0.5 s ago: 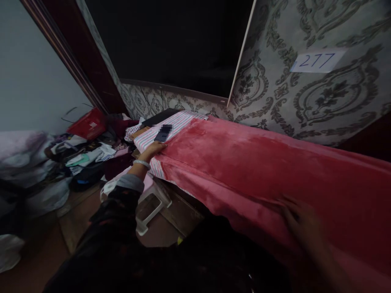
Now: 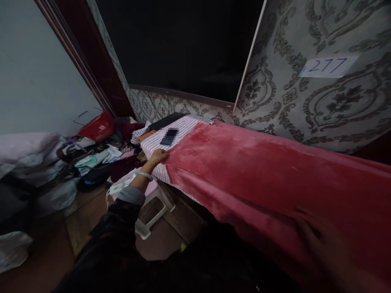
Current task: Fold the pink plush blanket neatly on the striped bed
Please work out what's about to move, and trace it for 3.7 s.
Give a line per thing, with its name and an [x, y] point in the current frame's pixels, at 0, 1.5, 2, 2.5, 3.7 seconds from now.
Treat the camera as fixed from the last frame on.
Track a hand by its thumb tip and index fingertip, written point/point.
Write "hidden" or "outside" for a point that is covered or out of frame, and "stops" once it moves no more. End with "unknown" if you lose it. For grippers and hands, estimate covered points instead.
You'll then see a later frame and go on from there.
pink plush blanket: [278, 179] [290, 182] [296, 189] [279, 180] [297, 182]
left hand: [169, 154]/[165, 157] [200, 115]/[198, 116] [201, 123]/[199, 124] [189, 138]/[185, 139] [170, 149]/[168, 152]

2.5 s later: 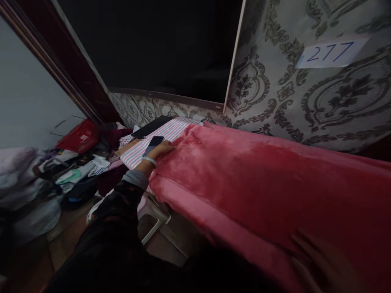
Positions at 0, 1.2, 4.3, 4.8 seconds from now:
pink plush blanket: [281, 191] [336, 233] outside outside
left hand: [176, 148]/[173, 148] [153, 163]/[152, 166] unknown
right hand: [305, 265]/[290, 242] [305, 254]/[295, 239] [340, 223]/[354, 203] outside

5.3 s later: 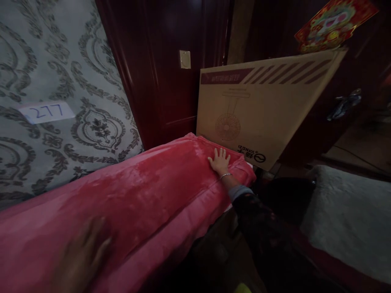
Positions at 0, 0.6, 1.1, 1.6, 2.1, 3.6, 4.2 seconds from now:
left hand: [112, 239]/[117, 216] [137, 247]/[139, 227] [145, 244]/[145, 224] [169, 240]/[166, 218] [109, 281]/[101, 258] outside outside
right hand: [210, 158]/[218, 152] [223, 159]/[230, 154] [212, 168]/[213, 161] [194, 205]/[189, 193] [164, 230]/[157, 215] outside/[94, 286] outside

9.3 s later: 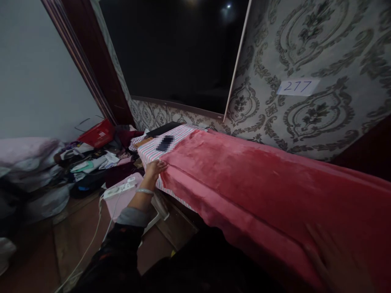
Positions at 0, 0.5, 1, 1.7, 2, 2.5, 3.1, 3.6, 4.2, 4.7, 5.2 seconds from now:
pink plush blanket: [269, 187] [283, 192] [300, 198] [298, 198] [301, 203] [291, 195] [304, 206] [307, 209] [312, 203] [310, 202] [315, 199]

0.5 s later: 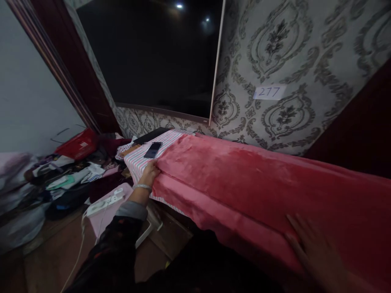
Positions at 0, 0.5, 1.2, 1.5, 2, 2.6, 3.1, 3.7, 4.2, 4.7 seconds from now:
pink plush blanket: [267, 188] [282, 192] [281, 193] [284, 197] [275, 191] [287, 199] [289, 202] [292, 195] [291, 194] [294, 191]
right hand: [291, 237]/[287, 217] [290, 233]/[286, 215] [270, 184]/[271, 176] [248, 158]/[254, 152] [244, 149]/[244, 139] [262, 158]/[264, 147] [262, 168]/[266, 158] [277, 211]/[271, 199] [273, 214]/[271, 200] [275, 208]/[266, 190]

